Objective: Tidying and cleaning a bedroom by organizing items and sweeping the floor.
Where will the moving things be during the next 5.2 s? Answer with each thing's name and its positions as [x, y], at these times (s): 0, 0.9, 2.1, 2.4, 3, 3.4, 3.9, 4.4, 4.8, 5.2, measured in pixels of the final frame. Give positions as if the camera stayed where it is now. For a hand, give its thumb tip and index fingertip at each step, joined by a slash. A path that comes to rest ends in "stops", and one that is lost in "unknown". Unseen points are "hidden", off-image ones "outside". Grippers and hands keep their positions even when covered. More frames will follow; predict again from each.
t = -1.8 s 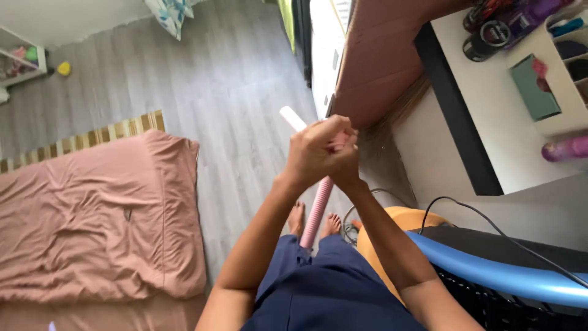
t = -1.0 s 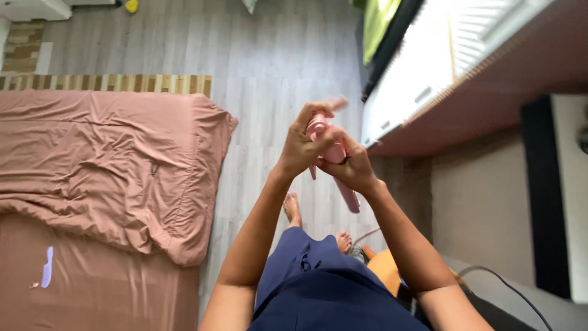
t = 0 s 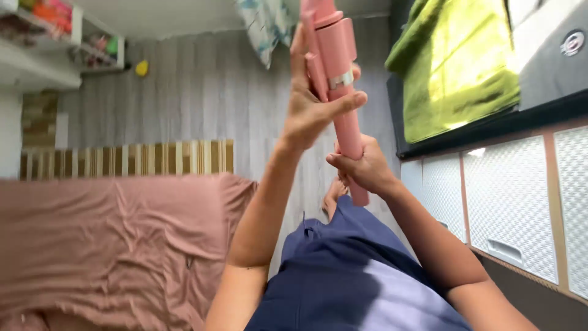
pink folding selfie stick: [342, 97] outside hidden hidden hidden hidden hidden hidden hidden hidden
stick broom: [555, 292] [555, 292] [555, 292] [555, 292] [555, 292] [569, 314] outside outside outside outside
left hand: [357, 88]/[311, 17] outside [485, 27]/[494, 11] [432, 237]/[446, 252] [572, 261]/outside outside outside outside outside outside
right hand: [328, 155]/[336, 152] outside [394, 221]/[405, 218] [340, 285]/[342, 281] outside outside outside outside outside outside

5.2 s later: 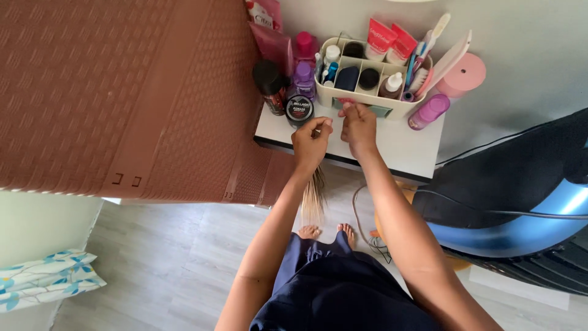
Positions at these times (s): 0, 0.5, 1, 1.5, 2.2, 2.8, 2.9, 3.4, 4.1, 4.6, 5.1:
stick broom: [313, 191] [314, 193] [307, 218] [300, 242] [214, 221] [159, 207] [190, 200] [161, 303] outside outside outside
left hand: [329, 121]/[330, 120] [332, 131]/[331, 125] [337, 166]/[341, 159] [292, 225]/[293, 217] outside outside outside outside outside outside outside
right hand: [345, 105]/[342, 117] [353, 146]/[355, 149] [365, 136]/[364, 145] [330, 127]/[329, 135] outside/[242, 311] [215, 273]/[199, 259] [212, 258]/[203, 247] outside outside outside outside

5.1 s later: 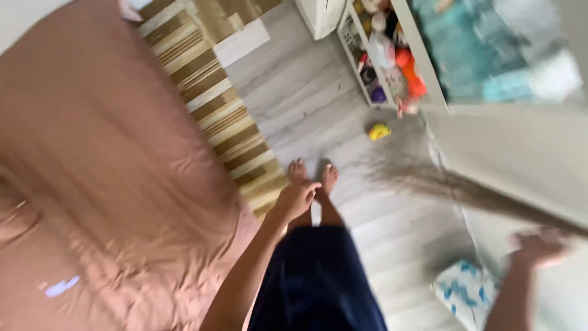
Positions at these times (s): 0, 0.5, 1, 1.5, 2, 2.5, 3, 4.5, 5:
yellow toy duck: [379, 131] [379, 131] [379, 131] [381, 129] [396, 132] [397, 127] [370, 69] hidden hidden
left hand: [315, 185]/[319, 179] [297, 136]/[298, 135] [307, 116]/[309, 112] [284, 96]/[286, 94] [291, 107]/[292, 106] [318, 132]/[318, 129] [313, 132]/[312, 128] outside outside
right hand: [570, 238]/[544, 227] [340, 152]/[344, 151] [344, 98]/[345, 97] [375, 132]/[383, 128] [386, 140]/[388, 139] [390, 129]/[390, 129] [363, 72]/[364, 69] outside outside

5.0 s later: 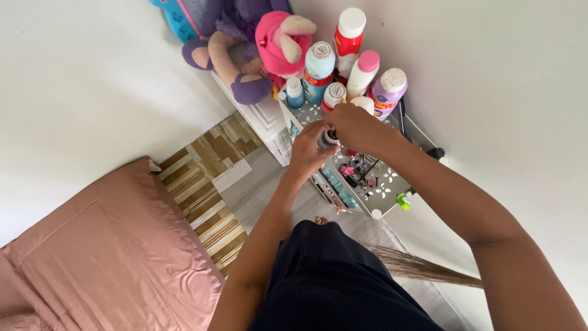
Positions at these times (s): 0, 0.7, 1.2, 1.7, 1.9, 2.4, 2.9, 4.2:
small clear jar: [329, 138] [328, 132] [328, 132] [327, 131] [328, 131] [343, 143] [351, 143] [352, 142]
left hand: [337, 151]/[331, 128] [331, 145]/[327, 116] [332, 146]/[329, 117] [331, 145]/[329, 115] [331, 145]/[329, 114] [344, 156]/[344, 127] [357, 158]/[355, 127] [354, 158]/[355, 127]
right hand: [337, 135]/[332, 131] [348, 155]/[344, 150] [350, 162]/[352, 149] [380, 179]/[376, 180] [357, 173]/[349, 156] [370, 160]/[367, 151] [360, 137]/[361, 129] [368, 135]/[371, 128]

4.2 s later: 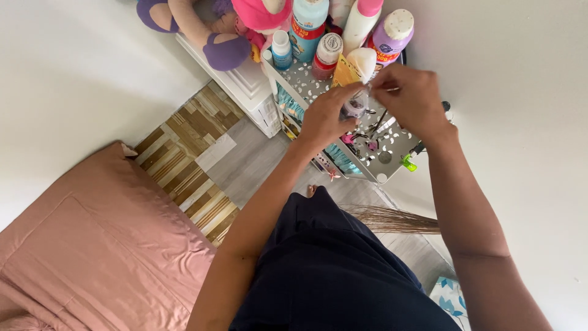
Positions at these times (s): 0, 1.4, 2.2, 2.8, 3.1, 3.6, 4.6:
small clear jar: [355, 104] [324, 88] [324, 88] [324, 88] [328, 90] [319, 90] [321, 90]
yellow cream tube: [345, 74] [345, 74] [345, 74] [339, 72] [356, 89] [344, 79] [341, 75]
small yellow-green spray bottle: [391, 102] [391, 102] [391, 102] hidden hidden hidden [379, 97]
left hand: [356, 122]/[356, 86] [362, 142]/[364, 131] [292, 127]/[294, 122] [325, 80]/[327, 71] [329, 85]/[332, 76] [322, 96]/[324, 61] [353, 159]/[356, 131]
right hand: [373, 94]/[376, 85] [389, 126]/[389, 117] [336, 85]/[335, 76] [343, 82]/[338, 72] [374, 104]/[371, 97] [362, 90]/[365, 76] [393, 115]/[387, 112]

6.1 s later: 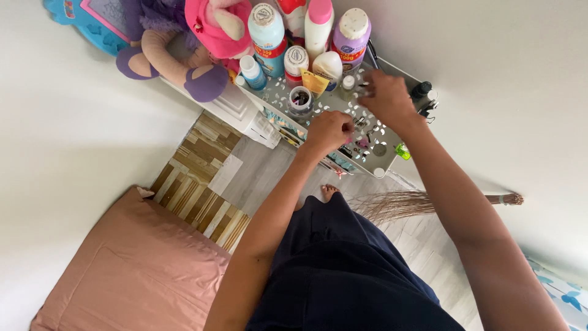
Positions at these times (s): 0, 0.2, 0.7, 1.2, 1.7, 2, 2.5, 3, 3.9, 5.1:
small yellow-green spray bottle: [347, 87] [347, 87] [347, 87] [348, 86] [350, 85] [350, 85] [362, 79] stops
pink hair clip: [348, 140] [348, 140] [345, 135] [316, 90] [296, 103] [296, 103] [296, 103] [296, 103] hidden hidden
left hand: [349, 134]/[350, 132] [349, 130]/[350, 128] [303, 91]/[303, 89] [285, 100]/[291, 76] [292, 110]/[291, 95] [322, 129]/[324, 126] [336, 131]/[340, 129] [336, 129]/[339, 126] [294, 92]/[296, 71] [313, 109]/[313, 94]
right hand: [360, 101]/[366, 83] [365, 116]/[359, 108] [345, 142]/[343, 134] [317, 99]/[315, 87] [326, 95]/[329, 97] [319, 105]/[329, 105] [364, 115]/[359, 111] [365, 150]/[350, 139] [346, 125]/[345, 122] [349, 114]/[347, 112]

